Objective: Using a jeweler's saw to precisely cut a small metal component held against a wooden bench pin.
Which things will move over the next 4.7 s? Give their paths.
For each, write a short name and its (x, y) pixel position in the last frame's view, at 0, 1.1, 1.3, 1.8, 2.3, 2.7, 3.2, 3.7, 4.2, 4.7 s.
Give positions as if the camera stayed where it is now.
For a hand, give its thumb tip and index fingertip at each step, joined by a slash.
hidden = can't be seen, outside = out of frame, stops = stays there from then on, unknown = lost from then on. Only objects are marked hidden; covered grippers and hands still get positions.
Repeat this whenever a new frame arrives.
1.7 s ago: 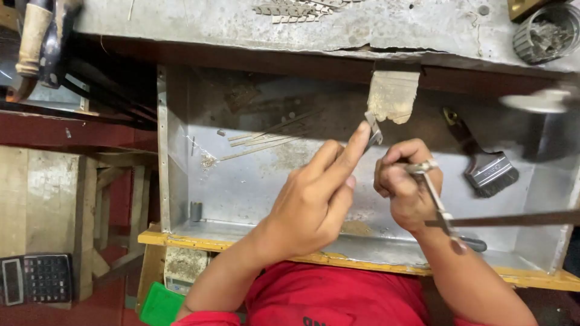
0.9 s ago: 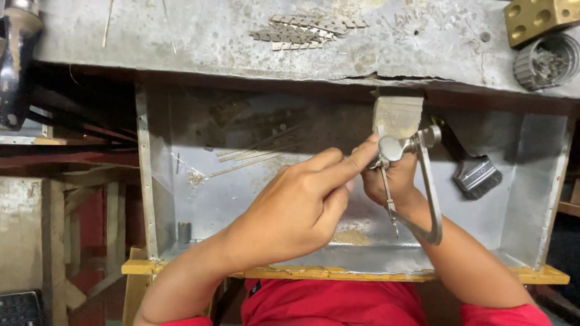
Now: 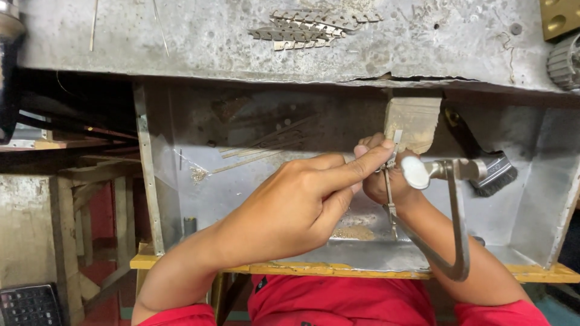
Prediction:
jeweler's saw: (430, 199) (408, 191) (411, 197) (400, 186) (425, 207) (413, 197) (393, 186) (405, 206) (409, 194) (419, 190)
left hand: (353, 187)/(391, 144) (345, 193)/(394, 147) (347, 193)/(395, 146) (343, 195)/(392, 151) (343, 195)/(395, 150) (338, 192)/(394, 155) (339, 188)/(395, 153) (338, 187)/(394, 152) (343, 197)/(390, 152) (326, 207)/(384, 156)
right hand: (362, 148)/(382, 167) (353, 140)/(379, 161) (379, 125)/(389, 151) (355, 142)/(379, 159) (352, 144)/(377, 156) (353, 139)/(376, 155) (348, 142)/(378, 157) (353, 144)/(382, 152) (353, 135)/(374, 158) (356, 137)/(378, 161)

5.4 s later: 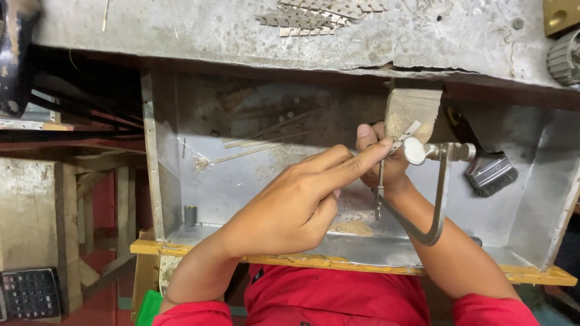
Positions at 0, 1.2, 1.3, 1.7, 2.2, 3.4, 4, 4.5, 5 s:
jeweler's saw: (421, 179) (413, 172) (431, 191) (442, 202) (408, 173) (425, 197) (405, 172) (416, 191) (401, 171)
left hand: (325, 193)/(388, 144) (354, 188)/(392, 150) (353, 188)/(392, 147) (354, 186)/(392, 145) (354, 187)/(392, 152) (354, 188)/(395, 146) (350, 190)/(393, 149) stops
right hand: (364, 128)/(382, 156) (365, 133)/(390, 154) (371, 127)/(393, 144) (372, 130)/(392, 131) (365, 133)/(386, 151) (366, 130)/(386, 137) (361, 136)/(390, 145) (363, 127)/(391, 134) (364, 130)/(396, 131)

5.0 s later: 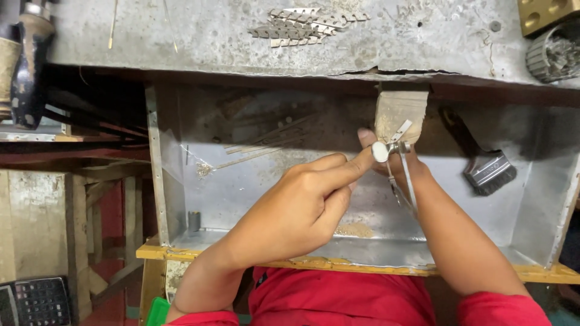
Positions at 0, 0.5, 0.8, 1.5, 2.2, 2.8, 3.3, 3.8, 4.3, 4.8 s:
jeweler's saw: (399, 172) (407, 184) (403, 182) (485, 216) (539, 170) (465, 191) (418, 206) (421, 182) (422, 179) (428, 193)
small perforated metal strip: (399, 133) (397, 135) (396, 136) (514, 144) (506, 102) (430, 149) (414, 163) (418, 144) (389, 145) (396, 142)
red-handled pliers: hidden hidden hidden (313, 143) (305, 128) (370, 174) hidden hidden hidden hidden
left hand: (340, 187)/(382, 151) (341, 188)/(382, 150) (341, 186)/(382, 148) (317, 153)/(334, 115) (307, 143)/(318, 127) (339, 208)/(375, 164) (346, 222)/(387, 174) (350, 202)/(385, 156) (346, 192)/(377, 147) (349, 192)/(377, 146)
right hand: (360, 133)/(392, 133) (361, 128)/(386, 124) (361, 133)/(390, 136) (434, 139)/(432, 168) (437, 129)/(438, 162) (387, 143)/(386, 165) (377, 146)/(394, 177) (371, 139)/(392, 166) (362, 134)/(384, 159) (360, 134)/(384, 155)

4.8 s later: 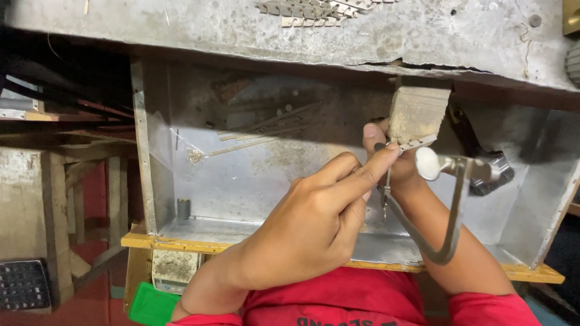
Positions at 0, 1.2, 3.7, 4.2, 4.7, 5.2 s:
jeweler's saw: (435, 195) (413, 174) (408, 166) (427, 188) (419, 172) (418, 180)
small perforated metal strip: (417, 143) (426, 141) (426, 141) (424, 143) (406, 145) (401, 147)
left hand: (359, 195)/(395, 146) (353, 197)/(399, 149) (355, 196)/(402, 150) (352, 198)/(402, 150) (354, 197)/(396, 148) (346, 194)/(391, 144)
right hand: (367, 127)/(392, 151) (364, 122)/(384, 144) (365, 124)/(383, 130) (365, 118)/(389, 133) (369, 120)/(389, 144) (364, 122)/(382, 152)

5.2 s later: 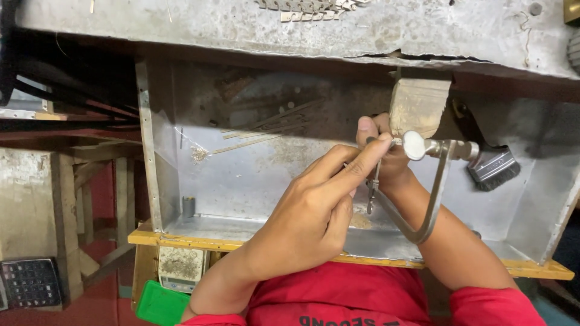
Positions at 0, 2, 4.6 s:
jeweler's saw: (419, 177) (431, 165) (413, 164)
right hand: (364, 120)/(382, 149) (377, 125)/(385, 145) (362, 124)/(380, 150)

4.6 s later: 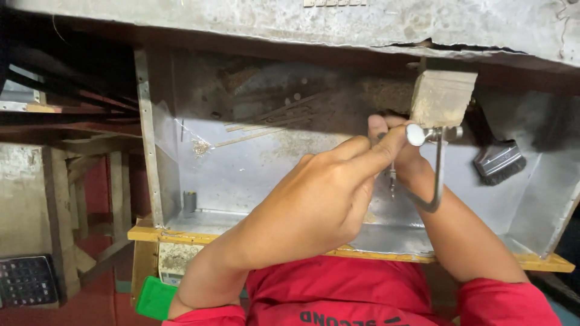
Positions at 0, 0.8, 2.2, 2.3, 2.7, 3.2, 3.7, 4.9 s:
jeweler's saw: (426, 158) (442, 184) (439, 180) (432, 162) (428, 163) (441, 162) (439, 165) (440, 168)
small perforated metal strip: hidden (421, 130) (424, 132) (424, 132) (424, 133) (424, 134) (425, 142) (422, 139)
left hand: (367, 180)/(408, 135) (362, 173)/(413, 129) (361, 173)/(416, 128) (365, 172)/(415, 129) (363, 172)/(416, 129) (362, 178)/(414, 128) (376, 182)/(418, 124) (373, 192)/(413, 128)
right hand: (373, 117)/(392, 144) (373, 117)/(395, 134) (368, 120)/(393, 137) (372, 115)/(398, 132) (374, 113)/(399, 135) (374, 122)/(392, 140) (376, 117)/(395, 139) (382, 108)/(393, 135)

